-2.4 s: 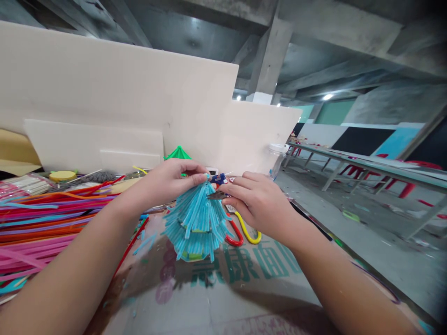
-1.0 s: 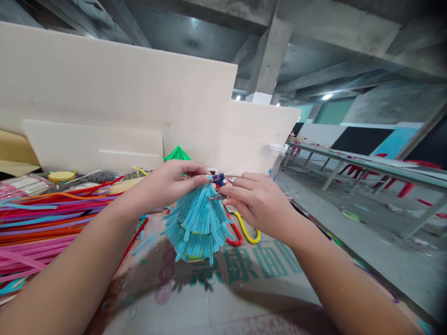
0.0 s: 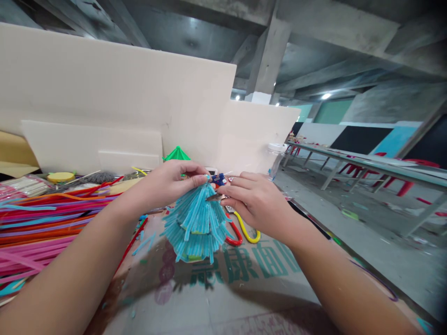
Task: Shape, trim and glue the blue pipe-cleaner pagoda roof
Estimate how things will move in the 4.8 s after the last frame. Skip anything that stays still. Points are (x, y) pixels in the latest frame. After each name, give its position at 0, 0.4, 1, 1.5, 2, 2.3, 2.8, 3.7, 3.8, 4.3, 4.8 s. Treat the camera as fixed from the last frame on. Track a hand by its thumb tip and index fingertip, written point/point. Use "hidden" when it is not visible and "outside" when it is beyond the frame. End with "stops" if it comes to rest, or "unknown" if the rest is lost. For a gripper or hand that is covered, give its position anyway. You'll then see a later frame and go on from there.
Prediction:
small metal thread snips: (217, 197) (220, 194) (218, 195) (224, 190) (224, 189) (225, 184) (230, 187) (214, 199) stops
left hand: (210, 178)/(210, 182) (209, 178)/(210, 183) (211, 179)/(211, 184) (208, 178)/(209, 182) (207, 177)/(208, 181) (205, 168)/(211, 169) (195, 154)/(194, 170) (204, 174)/(201, 182) stops
right hand: (222, 201)/(216, 193) (225, 197)/(219, 188) (221, 198)/(216, 190) (227, 192)/(222, 184) (227, 193)/(222, 185) (229, 188)/(225, 177) (229, 190)/(224, 177) (222, 201)/(217, 196) stops

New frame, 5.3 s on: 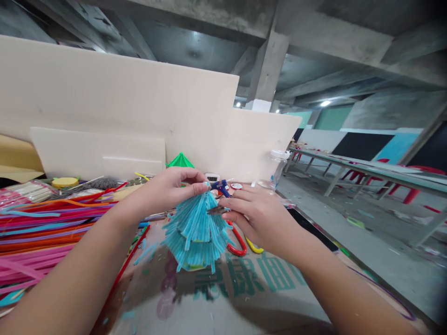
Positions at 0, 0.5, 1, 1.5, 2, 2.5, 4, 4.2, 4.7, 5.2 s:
small metal thread snips: (219, 210) (220, 209) (218, 211) (221, 206) (221, 204) (221, 204) (220, 206) (223, 201) (222, 207) (222, 207)
right hand: (225, 212)/(218, 206) (227, 211)/(221, 205) (224, 214)/(217, 207) (227, 210)/(222, 203) (225, 208)/(219, 199) (227, 207)/(222, 199) (224, 209)/(217, 200) (227, 205)/(221, 197) (227, 211)/(222, 203) (227, 211)/(221, 204)

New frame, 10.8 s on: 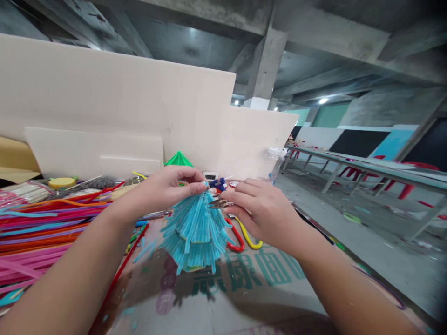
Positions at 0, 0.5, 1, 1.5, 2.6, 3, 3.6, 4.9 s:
right hand: (226, 208)/(220, 200) (226, 208)/(220, 199) (225, 209)/(220, 200) (225, 210)/(219, 201) (224, 210)/(218, 202) (223, 208)/(219, 201) (223, 206)/(219, 195) (227, 202)/(223, 191)

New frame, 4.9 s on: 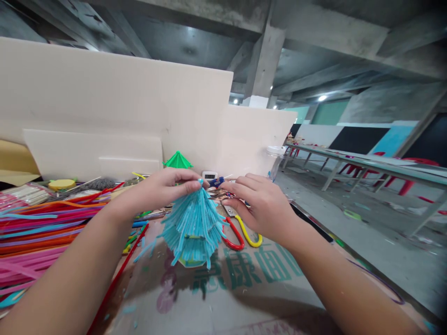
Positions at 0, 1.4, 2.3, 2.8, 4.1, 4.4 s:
blue pipe-cleaner pagoda: (193, 226) (194, 241) (195, 243) stops

